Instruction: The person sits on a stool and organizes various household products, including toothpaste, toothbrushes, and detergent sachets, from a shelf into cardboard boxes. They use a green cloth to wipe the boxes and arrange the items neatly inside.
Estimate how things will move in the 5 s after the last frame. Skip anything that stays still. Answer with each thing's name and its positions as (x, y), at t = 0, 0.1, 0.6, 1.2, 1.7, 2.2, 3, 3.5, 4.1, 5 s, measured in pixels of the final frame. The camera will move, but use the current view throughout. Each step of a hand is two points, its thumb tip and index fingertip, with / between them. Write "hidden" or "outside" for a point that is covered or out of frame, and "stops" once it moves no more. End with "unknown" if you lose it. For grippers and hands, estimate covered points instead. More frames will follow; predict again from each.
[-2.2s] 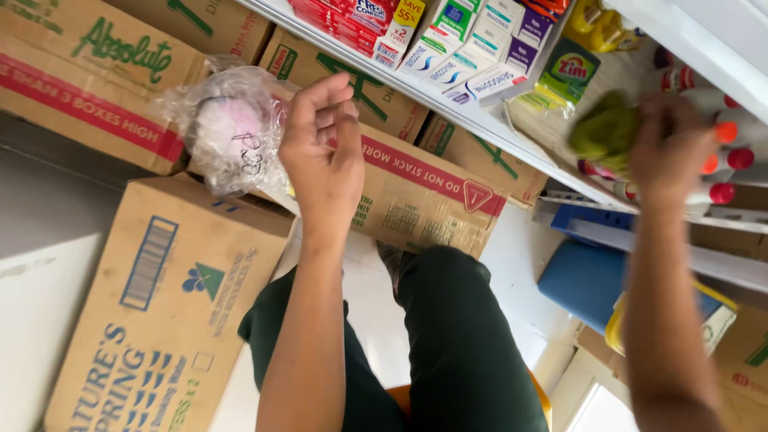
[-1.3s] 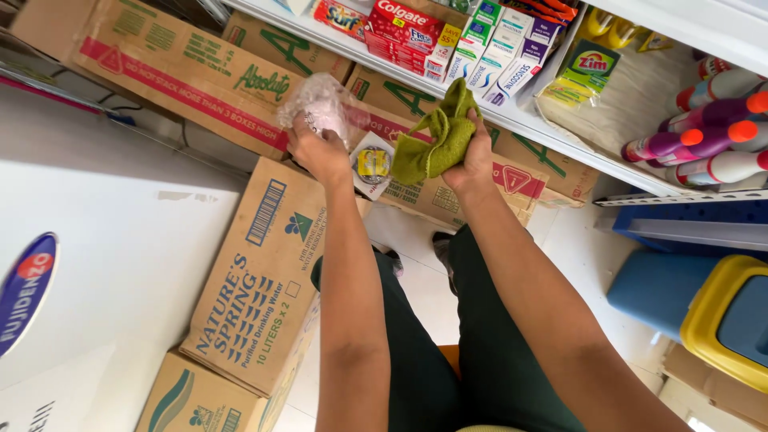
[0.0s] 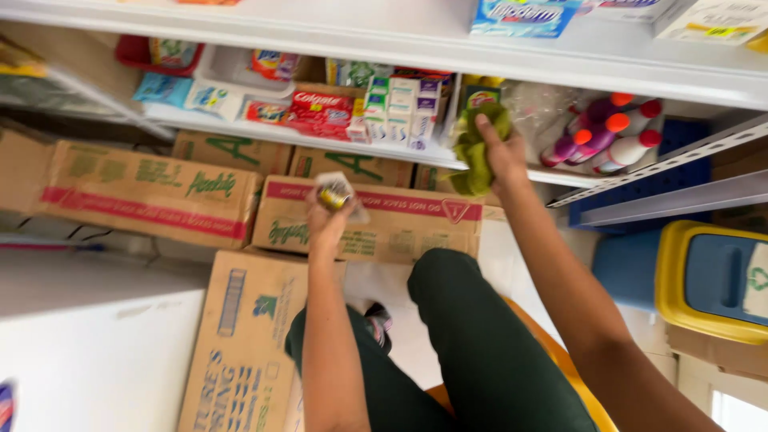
green cloth: (478, 150) (428, 155) (337, 242) (349, 210) (374, 233) (323, 221) (417, 202) (511, 194) (363, 228) (368, 213)
steel scourer pack with yellow label: (337, 196) (348, 198) (339, 217) (328, 242) (336, 244) (326, 252) (390, 167) (533, 146) (521, 153) (521, 153)
left hand: (354, 203)/(319, 191) (359, 204)/(330, 184) (305, 239)/(317, 221) (312, 250)/(314, 245) (309, 237)/(312, 232) (330, 237)/(327, 225) (317, 225)/(306, 210) (338, 222)/(333, 211) (334, 224)/(324, 215) (346, 225)/(344, 225)
right hand: (478, 113)/(492, 120) (431, 132)/(441, 141) (324, 271)/(313, 243) (345, 195)/(344, 204) (347, 221)/(353, 205) (327, 237)/(328, 228) (415, 177)/(428, 175) (521, 158)/(534, 163) (370, 186)/(371, 185) (375, 193)/(374, 191)

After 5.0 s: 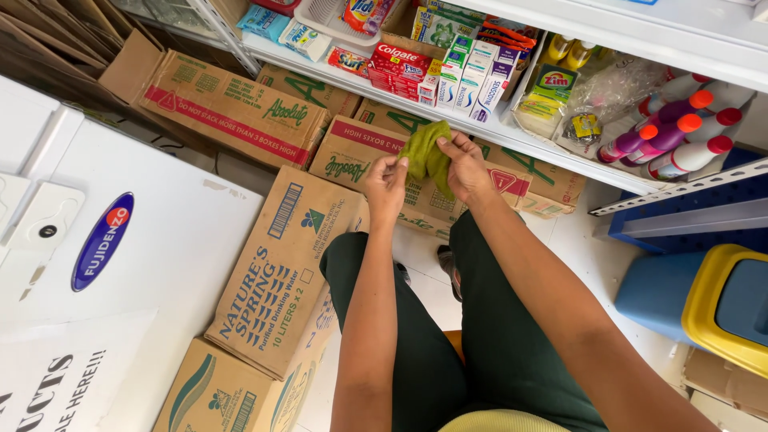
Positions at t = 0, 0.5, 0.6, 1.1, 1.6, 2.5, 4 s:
green cloth: (428, 154) (416, 181) (407, 186) (406, 180) (410, 150) (430, 161) (470, 170)
purple and white Sensodyne box: (493, 88) (493, 88) (493, 88) (493, 88) (493, 88) (493, 88) (440, 164)
left hand: (406, 160)/(403, 162) (387, 156)/(396, 166) (381, 148)/(379, 150) (357, 157)/(349, 159) (365, 177)/(349, 148) (387, 168)/(359, 144) (440, 199)/(422, 180)
right hand: (439, 136)/(438, 134) (428, 143)/(434, 133) (432, 145)/(435, 145) (444, 121)/(443, 132) (454, 129)/(463, 109) (445, 141)/(457, 125) (454, 141)/(479, 141)

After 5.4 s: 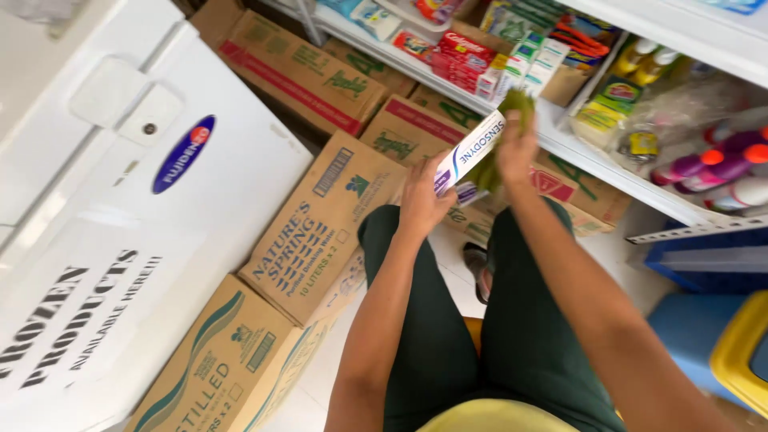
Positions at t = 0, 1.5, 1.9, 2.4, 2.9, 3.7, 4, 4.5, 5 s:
green cloth: (504, 138) (494, 150) (473, 156) (467, 164) (468, 169) (465, 172) (466, 174) (468, 171) (483, 142)
purple and white Sensodyne box: (469, 151) (344, 162) (344, 162) (344, 162) (344, 162) (330, 172) (318, 170) stops
purple and white Sensodyne box: (470, 190) (475, 158) (333, 151) (331, 156) (314, 161) (308, 168) (297, 165) stops
left hand: (445, 191)/(439, 153) (477, 181)/(458, 152) (342, 179)/(313, 173) (337, 183)/(310, 180) (316, 198)/(285, 181) (307, 205)/(280, 183) (300, 203)/(269, 185) (294, 204)/(261, 194) (423, 136)/(404, 116)
right hand: (501, 118)/(510, 105) (513, 116)/(518, 128) (510, 116)/(509, 125) (496, 125)/(492, 131) (493, 131)/(493, 139) (485, 133)/(490, 141) (483, 134)/(491, 141) (483, 130)/(492, 138) (509, 112)/(516, 120)

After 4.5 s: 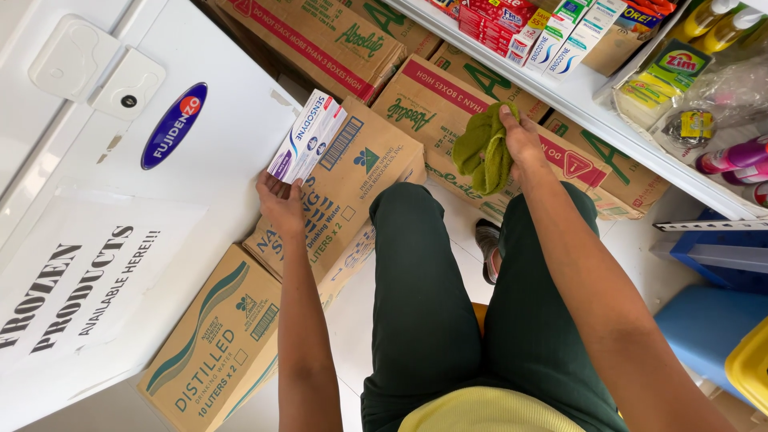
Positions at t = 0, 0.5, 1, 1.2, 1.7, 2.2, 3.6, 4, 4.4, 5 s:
green cloth: (484, 146) (502, 114) (583, 106) (593, 99) (577, 113) (565, 113) (519, 128) (548, 112) (514, 93) (522, 116)
teal and white Sensodyne box: (586, 36) (586, 36) (605, 26) (571, 52) (500, 104) (496, 98) (339, 145) (334, 147) (334, 147) hidden
teal and white Sensodyne box: hidden hidden hidden hidden hidden (500, 114) (471, 124) (489, 119) (435, 127) (333, 144)
left hand: (300, 180)/(266, 170) (435, 109)/(413, 87) (576, 36)/outside (586, 46)/(624, 10) (488, 104)/(466, 105) (473, 128)/(461, 106) (358, 154)/(319, 160) (469, 149)/(461, 108) (489, 135)/(483, 129) (327, 177)/(308, 156)
right hand: (503, 102)/(513, 109) (533, 81)/(541, 88) (619, 100)/(614, 102) (619, 97)/(616, 94) (632, 97)/(631, 112) (603, 89)/(607, 97) (564, 86)/(567, 89) (594, 80)/(600, 97) (488, 107)/(494, 88) (540, 92)/(546, 83)

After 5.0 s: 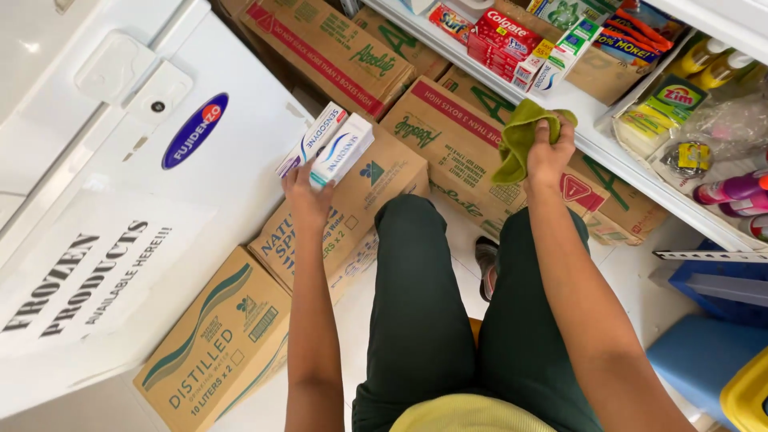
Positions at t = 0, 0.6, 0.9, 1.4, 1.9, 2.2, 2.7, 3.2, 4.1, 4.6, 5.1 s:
green cloth: (526, 138) (515, 141) (557, 135) (575, 130) (584, 136) (571, 141) (471, 110) (516, 132) (535, 136) (565, 139) (522, 106)
green and white Sensodyne box: (565, 55) (565, 55) (565, 55) (590, 54) (499, 118) (480, 130) (446, 129) (323, 155) (363, 162) (369, 172) (369, 172)
green and white Sensodyne box: hidden hidden hidden hidden (492, 131) (471, 151) (462, 142) (462, 142) (462, 142) (489, 149) hidden
left hand: (332, 183)/(314, 161) (491, 144)/(484, 120) (546, 101)/(544, 77) (597, 75)/(600, 46) (476, 96)/(467, 89) (453, 107)/(439, 105) (464, 121)/(451, 119) (303, 184)/(314, 194) (360, 190)/(356, 180) (459, 149)/(471, 120) (494, 152)/(483, 131)
right hand: (544, 116)/(550, 108) (534, 123)/(557, 120) (563, 130)/(583, 128) (575, 131)/(579, 128) (602, 129)/(625, 138) (595, 129)/(621, 138) (493, 129)/(493, 100) (538, 118)/(550, 109) (574, 115)/(581, 126) (605, 119)/(602, 124) (505, 130)/(516, 103)

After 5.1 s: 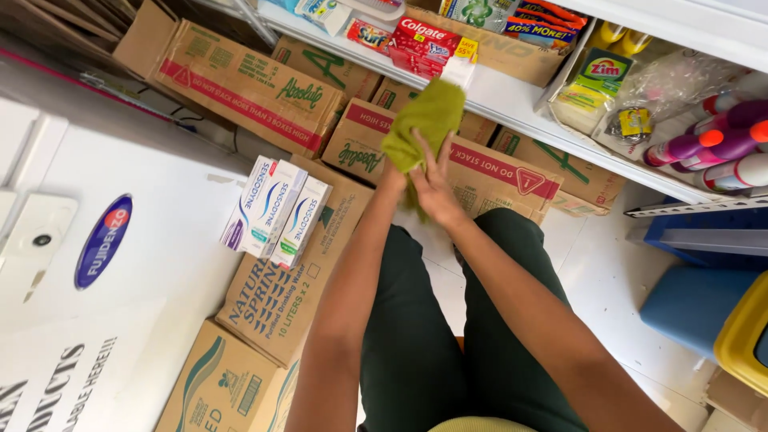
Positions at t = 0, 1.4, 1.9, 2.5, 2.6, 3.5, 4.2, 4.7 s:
green cloth: (424, 126) (463, 139) (448, 126) (449, 96) (458, 100) (443, 106) (447, 147) (447, 134)
red Colgate toothpaste pack: (432, 46) (432, 46) (432, 46) (443, 51) (443, 55) (391, 153) (238, 207) (218, 216)
left hand: (421, 166)/(407, 146) (423, 148)/(419, 135) (419, 124)/(418, 113) (409, 115)/(409, 103) (401, 112)/(398, 103) (404, 154)/(386, 138) (216, 235)/(220, 245) (344, 139)/(333, 129)
right hand: (414, 155)/(419, 123) (494, 103)/(477, 113) (465, 89)/(464, 99) (482, 63)/(486, 83) (489, 65)/(492, 80) (428, 142)/(446, 114) (459, 124)/(463, 121) (461, 103)/(464, 111)

